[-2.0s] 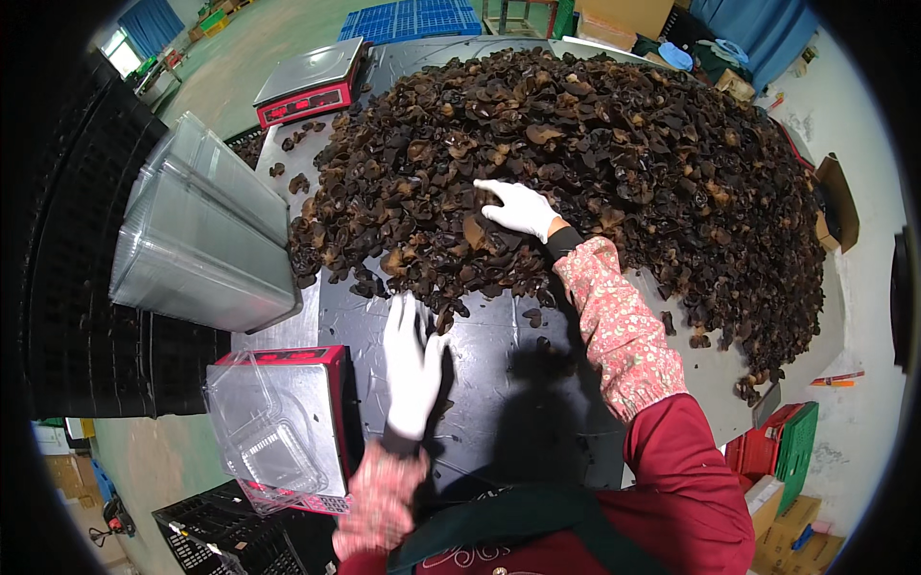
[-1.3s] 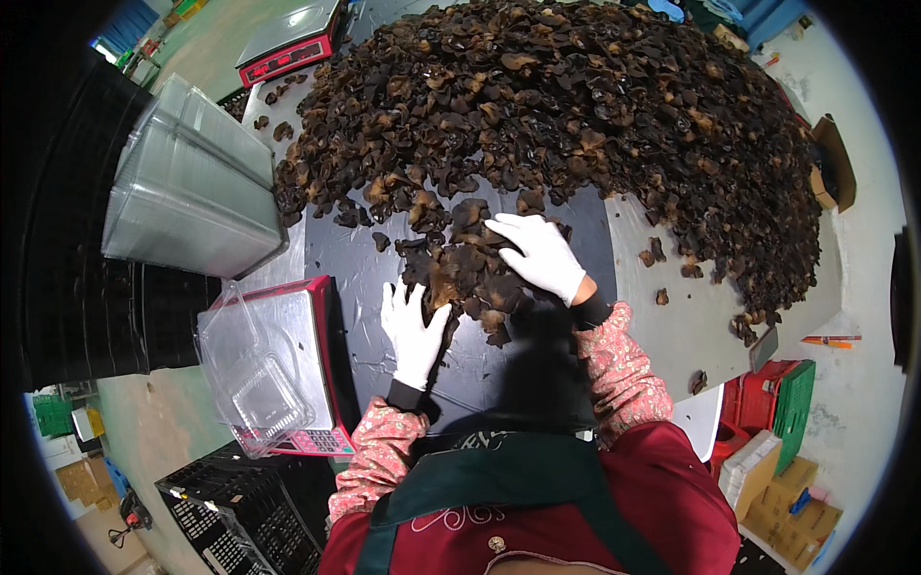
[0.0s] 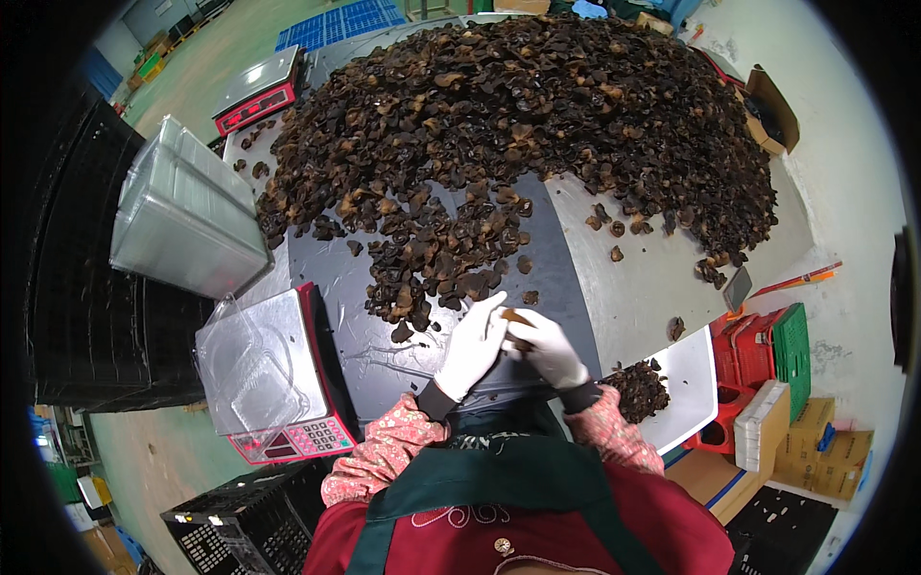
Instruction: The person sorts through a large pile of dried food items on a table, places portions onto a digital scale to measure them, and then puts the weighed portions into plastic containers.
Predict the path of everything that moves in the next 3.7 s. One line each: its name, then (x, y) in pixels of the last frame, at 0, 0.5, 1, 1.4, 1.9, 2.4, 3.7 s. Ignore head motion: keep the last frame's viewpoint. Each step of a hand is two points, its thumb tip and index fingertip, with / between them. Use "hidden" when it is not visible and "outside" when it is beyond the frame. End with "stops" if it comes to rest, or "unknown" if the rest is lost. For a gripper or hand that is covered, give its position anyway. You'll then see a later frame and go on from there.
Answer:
batch of dried black mushrooms: (439, 256) (448, 261) (441, 283) (457, 291) (426, 297) (427, 322) (427, 322)
dried mushroom piece: hidden hidden hidden hidden hidden (472, 245) (621, 363)
left hand: (502, 319)/(503, 298) (477, 290)/(471, 257) (427, 338)/(426, 308) (417, 325)/(385, 293) (389, 353)/(368, 329) (372, 349)/(370, 341) (392, 303)/(388, 297)
right hand: (512, 325)/(498, 313) (640, 328)/(645, 313) (460, 271)/(447, 240) (534, 307)/(528, 287) (453, 347)/(449, 338) (475, 245)/(475, 238) (627, 368)/(622, 359)

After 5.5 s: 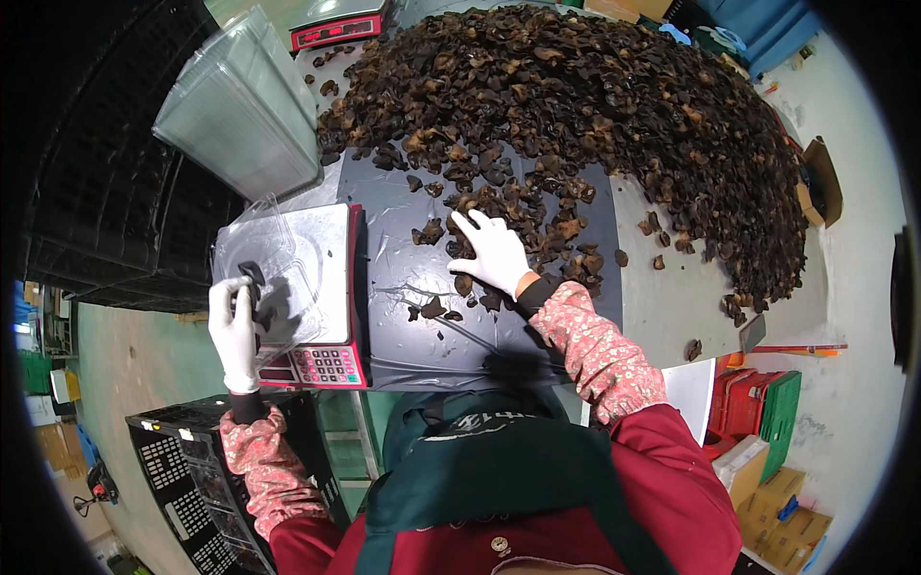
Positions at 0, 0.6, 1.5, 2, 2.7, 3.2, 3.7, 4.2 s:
batch of dried black mushrooms: (518, 237) (511, 233) (511, 233) (511, 233) (511, 233) (546, 260) (535, 237) (519, 219)
small handful of dried mushrooms: (252, 285) (270, 314) (270, 314) hidden hidden hidden hidden hidden
small handful of dried mushrooms: hidden hidden hidden hidden hidden hidden (458, 294) (436, 290)
left hand: (242, 282)/(244, 277) (446, 320)/(443, 290) (233, 319)/(218, 297) (262, 321)/(254, 299) (440, 309)/(436, 305) (470, 305)/(470, 281) (440, 283)/(436, 277) (438, 289)/(434, 273)
right hand: (456, 259)/(461, 213) (448, 250)/(440, 235) (251, 270)/(252, 260) (417, 234)/(414, 228) (644, 378)/(651, 368) (494, 309)/(519, 267) (483, 278)/(481, 256) (492, 241)/(484, 227)

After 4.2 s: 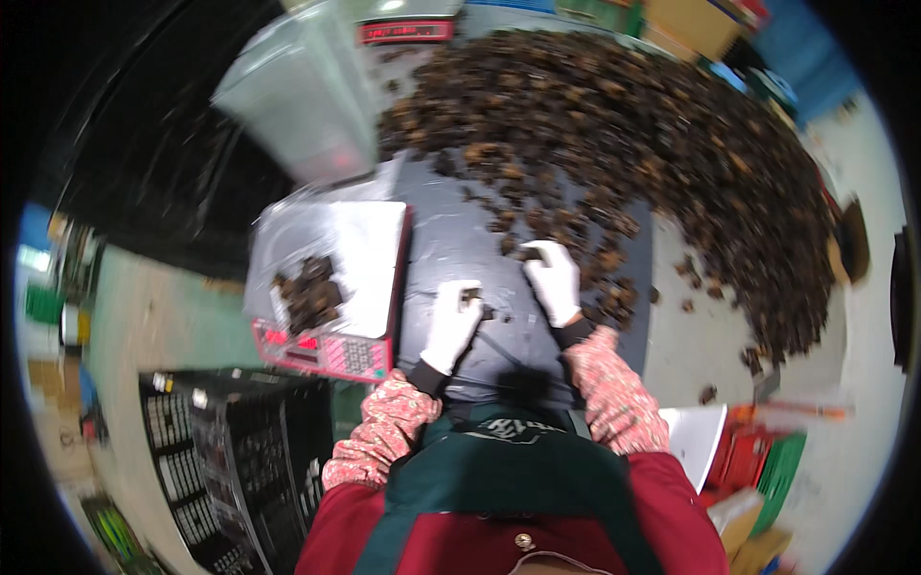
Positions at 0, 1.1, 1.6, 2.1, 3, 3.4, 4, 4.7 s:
small handful of dried mushrooms: (472, 302) (315, 277) hidden hidden hidden hidden hidden hidden
small handful of dried mushrooms: hidden hidden hidden (535, 266) (395, 248) (314, 255) hidden hidden
left hand: (474, 301)/(473, 285) (322, 297)/(290, 261) (307, 296)/(288, 267) (487, 327)/(487, 310) (341, 303)/(328, 289) (279, 292)/(272, 276) (490, 349)/(489, 334) (324, 340)/(325, 326)
right hand: (532, 262)/(527, 248) (331, 270)/(316, 242) (412, 213)/(403, 205) (535, 270)/(540, 255) (401, 244)/(395, 238) (336, 249)/(331, 234) (502, 328)/(497, 311) (486, 272)/(484, 262)

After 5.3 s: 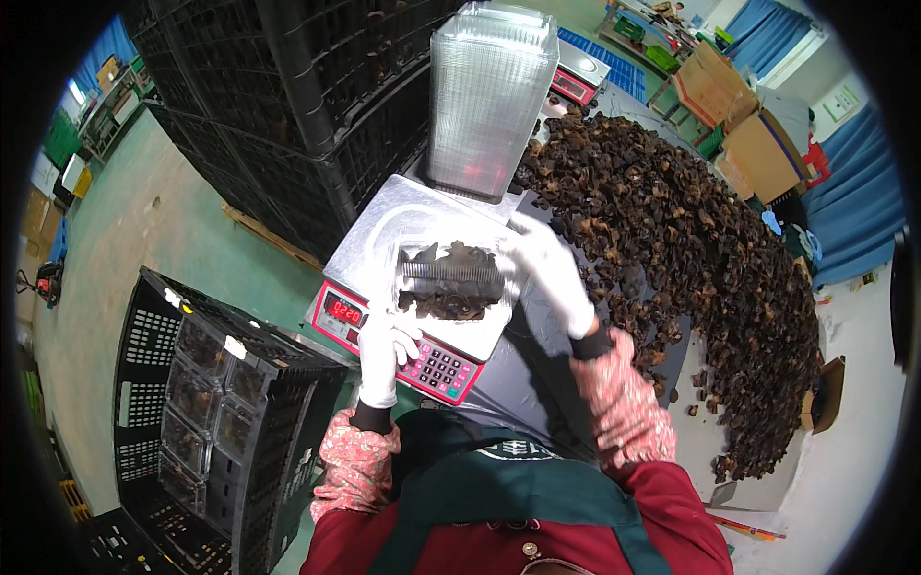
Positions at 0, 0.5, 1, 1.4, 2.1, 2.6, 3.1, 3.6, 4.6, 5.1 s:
clear plastic clamshell container: (450, 277) (467, 287) (449, 285) (452, 280) (217, 435) (209, 495) hidden hidden hidden hidden
left hand: (384, 303)/(407, 304) (412, 320)/(421, 312) (375, 305)/(386, 294) (378, 407)/(387, 398) (203, 460)/(193, 426) (253, 483)/(250, 497) (365, 109)/(380, 103) (469, 37)/(469, 40) (428, 315)/(437, 304) (619, 412)/(644, 390)
right hand: (519, 245)/(510, 233) (521, 319)/(509, 335) (507, 333)/(497, 348) (580, 261)/(564, 263) (467, 318)/(451, 320) (553, 289)/(535, 291) (608, 384)/(598, 381) (603, 463)/(601, 459) (667, 404)/(661, 410) (638, 490)/(642, 489)

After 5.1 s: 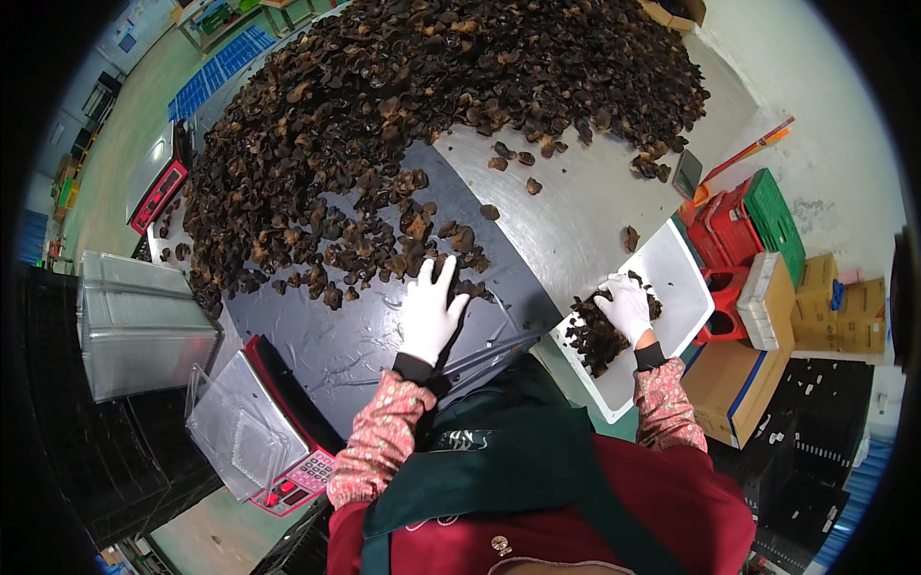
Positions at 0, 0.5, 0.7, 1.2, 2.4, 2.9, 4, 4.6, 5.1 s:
small handful of dried mushrooms: hidden (385, 300) (372, 300) (307, 362) (238, 440) (241, 440) (241, 440) hidden hidden
large handful of dried mushrooms: hidden hidden (405, 243) (421, 234) (221, 432) (225, 444) (222, 437) (247, 461) (247, 453)
left hand: (463, 298)/(451, 258) (392, 304)/(376, 296) (378, 303)/(354, 279) (314, 355)/(298, 340) (249, 444)/(240, 441) (266, 482)/(261, 480) (267, 449)/(263, 455) (388, 518)/(367, 514) (380, 446)/(379, 425)
right hand: (593, 295)/(598, 286) (422, 289)/(418, 221) (402, 283)/(380, 234) (411, 220)/(409, 222) (213, 432)/(210, 427) (213, 439)/(213, 436) (208, 431)/(210, 426) (269, 470)/(241, 455) (427, 234)/(429, 239)

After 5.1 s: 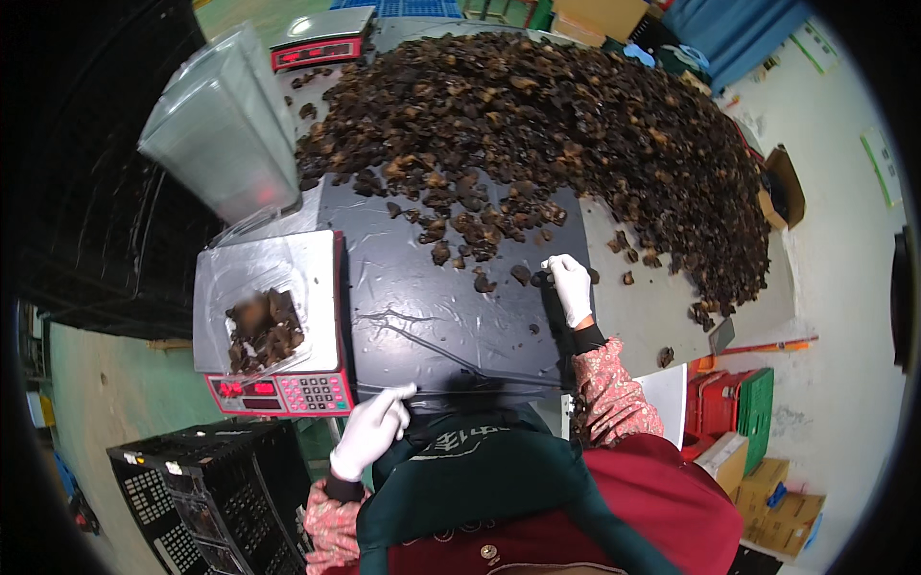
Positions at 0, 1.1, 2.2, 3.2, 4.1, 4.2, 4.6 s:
handful of dried mushrooms: hidden hidden (466, 278) (366, 267) (305, 261) (344, 254) (478, 282)
left hand: (395, 409)/(405, 390) (424, 250)/(416, 241) (421, 283)/(415, 281) (215, 339)/(201, 331) (285, 328)/(254, 295) (277, 336)/(245, 305) (165, 413)/(170, 390)
right hand: (535, 260)/(530, 265) (458, 287)/(453, 270) (481, 272)/(468, 246) (354, 269)/(346, 252) (286, 224)/(283, 220) (327, 214)/(321, 209) (471, 280)/(473, 255)

